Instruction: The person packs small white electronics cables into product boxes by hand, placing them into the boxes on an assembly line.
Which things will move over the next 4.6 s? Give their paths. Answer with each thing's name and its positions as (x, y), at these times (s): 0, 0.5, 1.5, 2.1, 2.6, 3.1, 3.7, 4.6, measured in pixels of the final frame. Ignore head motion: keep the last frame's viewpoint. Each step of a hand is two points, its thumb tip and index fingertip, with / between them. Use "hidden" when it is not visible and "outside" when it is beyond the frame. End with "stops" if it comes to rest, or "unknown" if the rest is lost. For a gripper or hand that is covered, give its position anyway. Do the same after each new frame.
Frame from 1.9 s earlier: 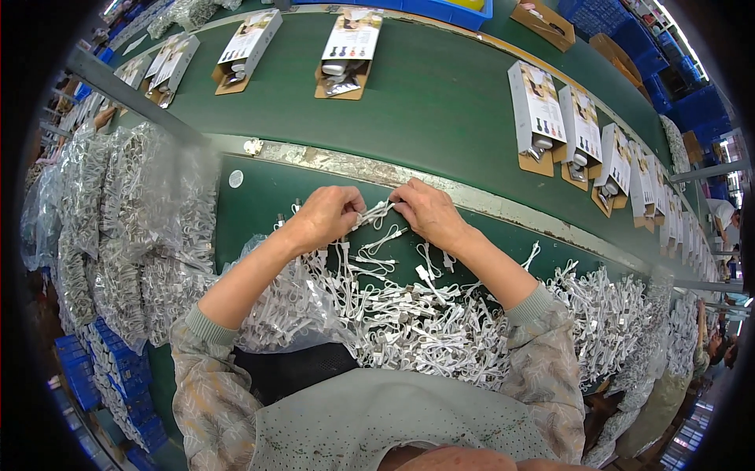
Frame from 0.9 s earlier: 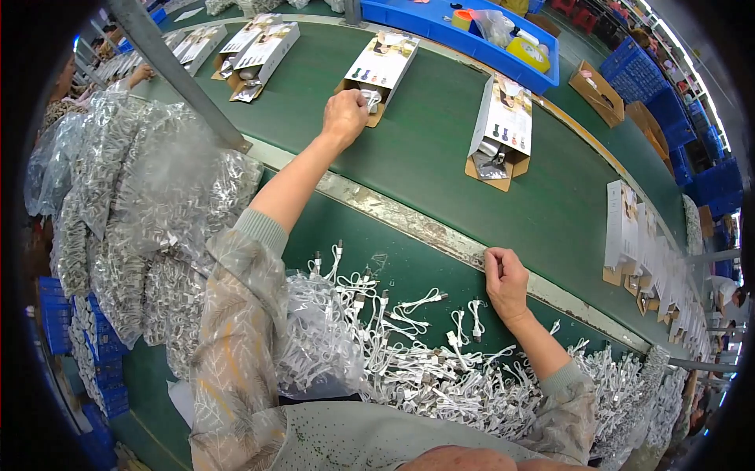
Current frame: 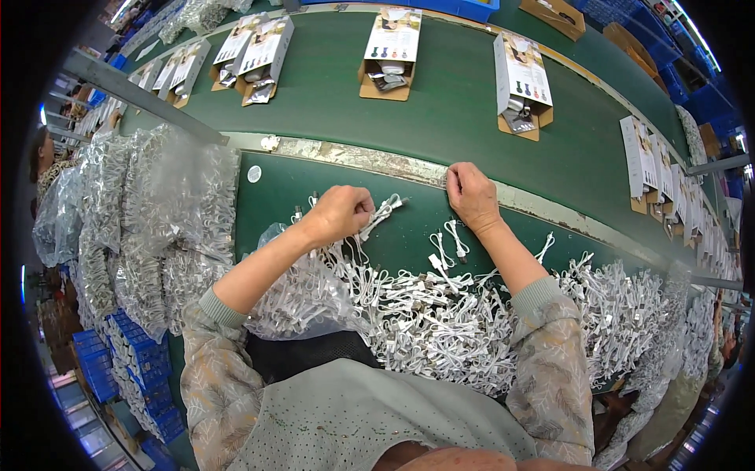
coiled white cable: (383, 212) (367, 204) (367, 85) (367, 85) (367, 85) hidden hidden hidden
coiled white cable: (374, 239) (374, 239) (364, 189) (334, 49) hidden hidden hidden hidden
coiled white cable: (440, 248) (440, 248) (440, 248) (440, 248) (512, 182) (460, 109) hidden hidden
coiled white cable: (457, 238) (457, 238) (457, 238) (457, 238) (457, 238) (457, 238) (465, 148) (434, 81)
left hand: (365, 217)/(365, 210) (344, 217)/(342, 211) (360, 190)/(358, 177) (329, 58)/(323, 65) (505, 173)/(520, 164) (450, 115)/(444, 118) (467, 138)/(453, 133) (431, 81)/(427, 80)

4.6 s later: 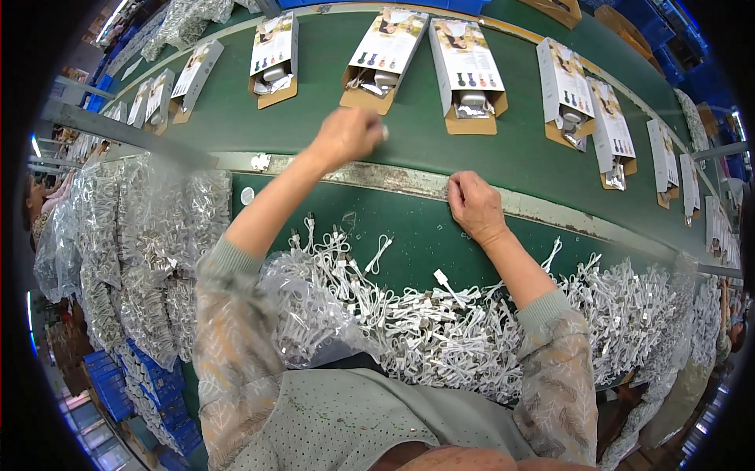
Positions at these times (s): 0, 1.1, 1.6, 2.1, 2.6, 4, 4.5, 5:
coiled white cable: (379, 253) (348, 88) (387, 89) (387, 89) hidden hidden hidden hidden
coiled white cable: hidden hidden (332, 237) (302, 208) (275, 106) hidden hidden hidden
coiled white cable: hidden hidden hidden (328, 212) (328, 212) (327, 103) hidden hidden
coiled white cable: hidden hidden hidden hidden hidden hidden (285, 175) (288, 125)
left hand: (376, 134)/(373, 131) (349, 101)/(346, 84) (322, 241)/(325, 221) (295, 199)/(295, 195) (267, 110)/(262, 111) (320, 107)/(320, 113) (263, 175)/(272, 171) (283, 139)/(279, 136)

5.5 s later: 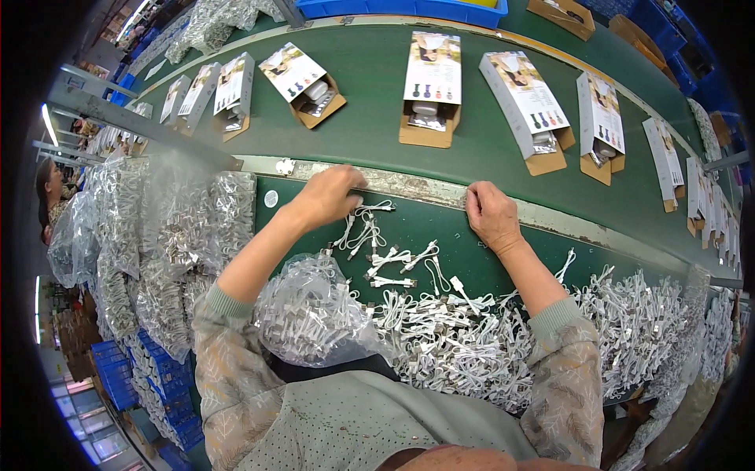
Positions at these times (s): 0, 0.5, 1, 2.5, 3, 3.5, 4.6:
coiled white cable: (374, 208) (368, 192) (377, 113) hidden hidden hidden hidden
coiled white cable: (359, 239) (359, 239) (359, 239) (338, 239) (319, 187) (361, 113) hidden
coiled white cable: (374, 232) (374, 232) (374, 232) (374, 232) (374, 232) (374, 232) (341, 196)
left hand: (354, 196)/(361, 186) (359, 204)/(352, 204) (386, 119)/(386, 116) (327, 245)/(325, 239) (314, 184)/(308, 185) (348, 117)/(357, 107) (320, 201)/(315, 200)
right hand: (472, 194)/(475, 193) (467, 194)/(469, 192) (457, 191)/(460, 189) (452, 191)/(453, 190) (449, 190)/(451, 188) (435, 187)/(437, 185) (421, 182)/(423, 180)

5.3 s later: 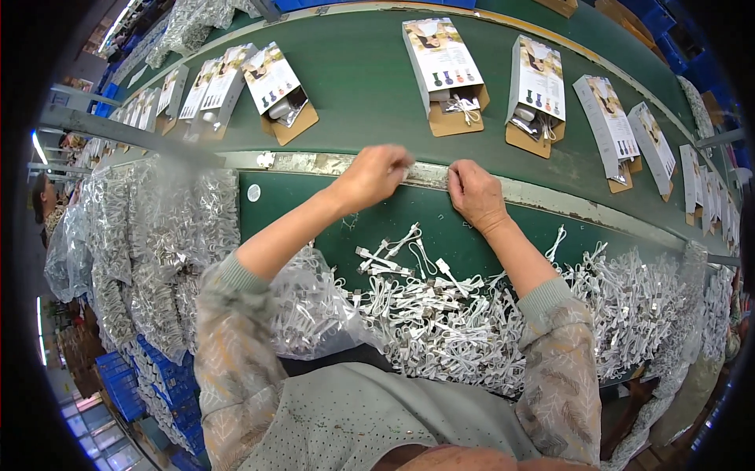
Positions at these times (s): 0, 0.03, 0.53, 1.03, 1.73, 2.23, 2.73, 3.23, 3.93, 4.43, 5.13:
coiled white cable: (403, 240) (403, 240) (403, 240) (405, 191) (460, 135) (460, 135) (460, 135) (460, 135) hidden hidden hidden
coiled white cable: (376, 258) (376, 258) (363, 240) (354, 191) (367, 201) (364, 198) (347, 145) (392, 121) hidden hidden hidden
coiled white cable: hidden hidden (379, 244) (370, 189) (389, 196) (403, 190) (434, 161) (469, 123) hidden hidden hidden
coiled white cable: (390, 270) (390, 270) (391, 254) (380, 236) (380, 236) (380, 236) (380, 236) (380, 236) (334, 184) (316, 124) hidden
coiled white cable: (421, 257) (421, 257) (421, 257) (421, 257) (421, 257) (421, 257) (421, 257) (421, 257) (389, 207) (396, 114) hidden
left hand: (398, 175)/(409, 159) (390, 190)/(403, 175) (348, 227)/(345, 224) (349, 201)/(348, 206) (364, 208)/(363, 212) (372, 202)/(370, 208) (361, 153)/(359, 163) (409, 134)/(404, 120) (334, 194)/(330, 200) (323, 139)/(322, 146) (399, 327)/(432, 290)
right hand: (455, 173)/(458, 172) (455, 173)/(458, 172) (428, 201)/(422, 185) (425, 197)/(432, 194) (474, 154)/(471, 144) (416, 203)/(401, 172) (436, 156)/(434, 160) (477, 117)/(479, 113) (399, 200)/(407, 197) (397, 129)/(412, 122) (446, 273)/(449, 243)

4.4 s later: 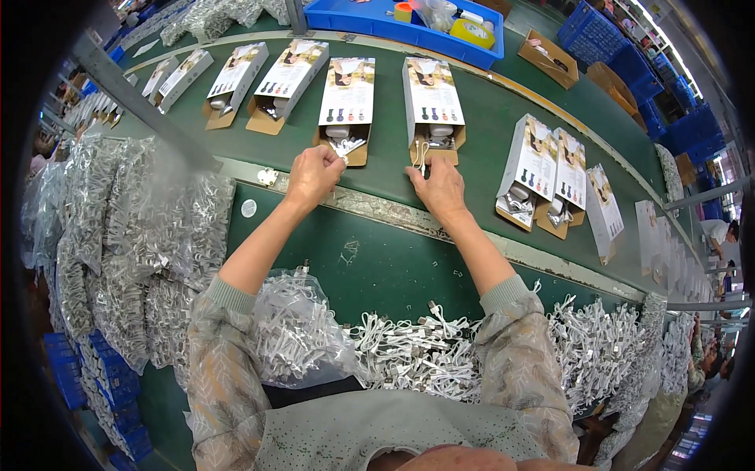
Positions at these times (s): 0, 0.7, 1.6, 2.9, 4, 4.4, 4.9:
coiled white cable: hidden hidden hidden hidden hidden (333, 264) (315, 268)
coiled white cable: hidden hidden hidden (363, 256) (364, 254) (346, 240) (322, 219)
coiled white cable: hidden hidden hidden hidden hidden (336, 238) (308, 212)
left hand: (341, 164)/(336, 172) (406, 370)/(444, 336) (327, 201)/(324, 198) (365, 189)/(365, 187) (353, 262)/(344, 246) (336, 252)/(337, 246) (309, 200)/(312, 202)
right hand: (415, 170)/(429, 165) (455, 319)/(457, 290) (386, 152)/(391, 158) unknown

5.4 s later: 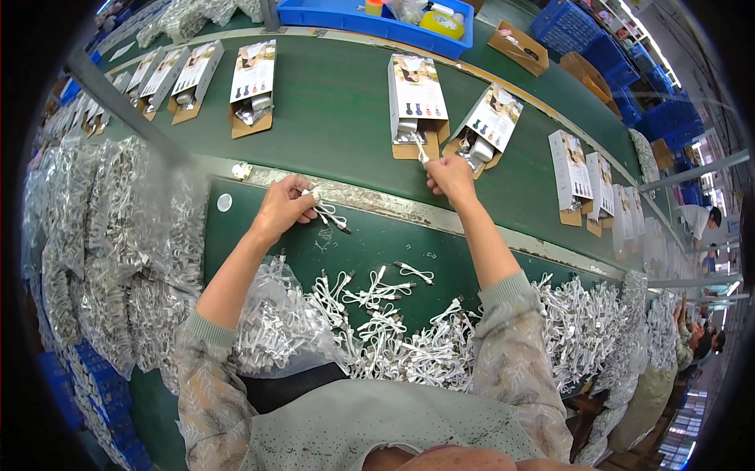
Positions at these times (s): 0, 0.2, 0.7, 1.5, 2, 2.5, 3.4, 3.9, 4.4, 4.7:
coiled white cable: (421, 152) (444, 143) (477, 157) hidden hidden hidden hidden hidden hidden hidden
coiled white cable: (329, 213) (337, 215) (355, 216) (367, 124) hidden hidden hidden hidden hidden hidden
coiled white cable: (323, 212) (331, 214) (338, 217) (333, 225) (310, 122) hidden hidden hidden hidden hidden
coiled white cable: (415, 272) (415, 272) (415, 272) (415, 272) (415, 272) (370, 256) (327, 117) hidden hidden hidden
coiled white cable: hidden hidden hidden hidden hidden (326, 247) (326, 247) (314, 231) (318, 90) hidden
left hand: (316, 198)/(311, 193) (319, 200)/(318, 196) (322, 214)/(318, 214) (318, 231)/(312, 227) (305, 137)/(299, 142) (264, 180)/(258, 159) (258, 200)/(254, 181) (248, 188)/(243, 170) (245, 194)/(241, 175) (239, 199)/(235, 181)
right hand: (428, 164)/(431, 174) (454, 149)/(451, 157) (472, 159)/(483, 160) (371, 130)/(375, 135) (398, 281)/(409, 255) (371, 248)/(378, 245) (323, 123)/(321, 128) (346, 240)/(347, 227) (326, 97)/(342, 92) (307, 330)/(285, 282)

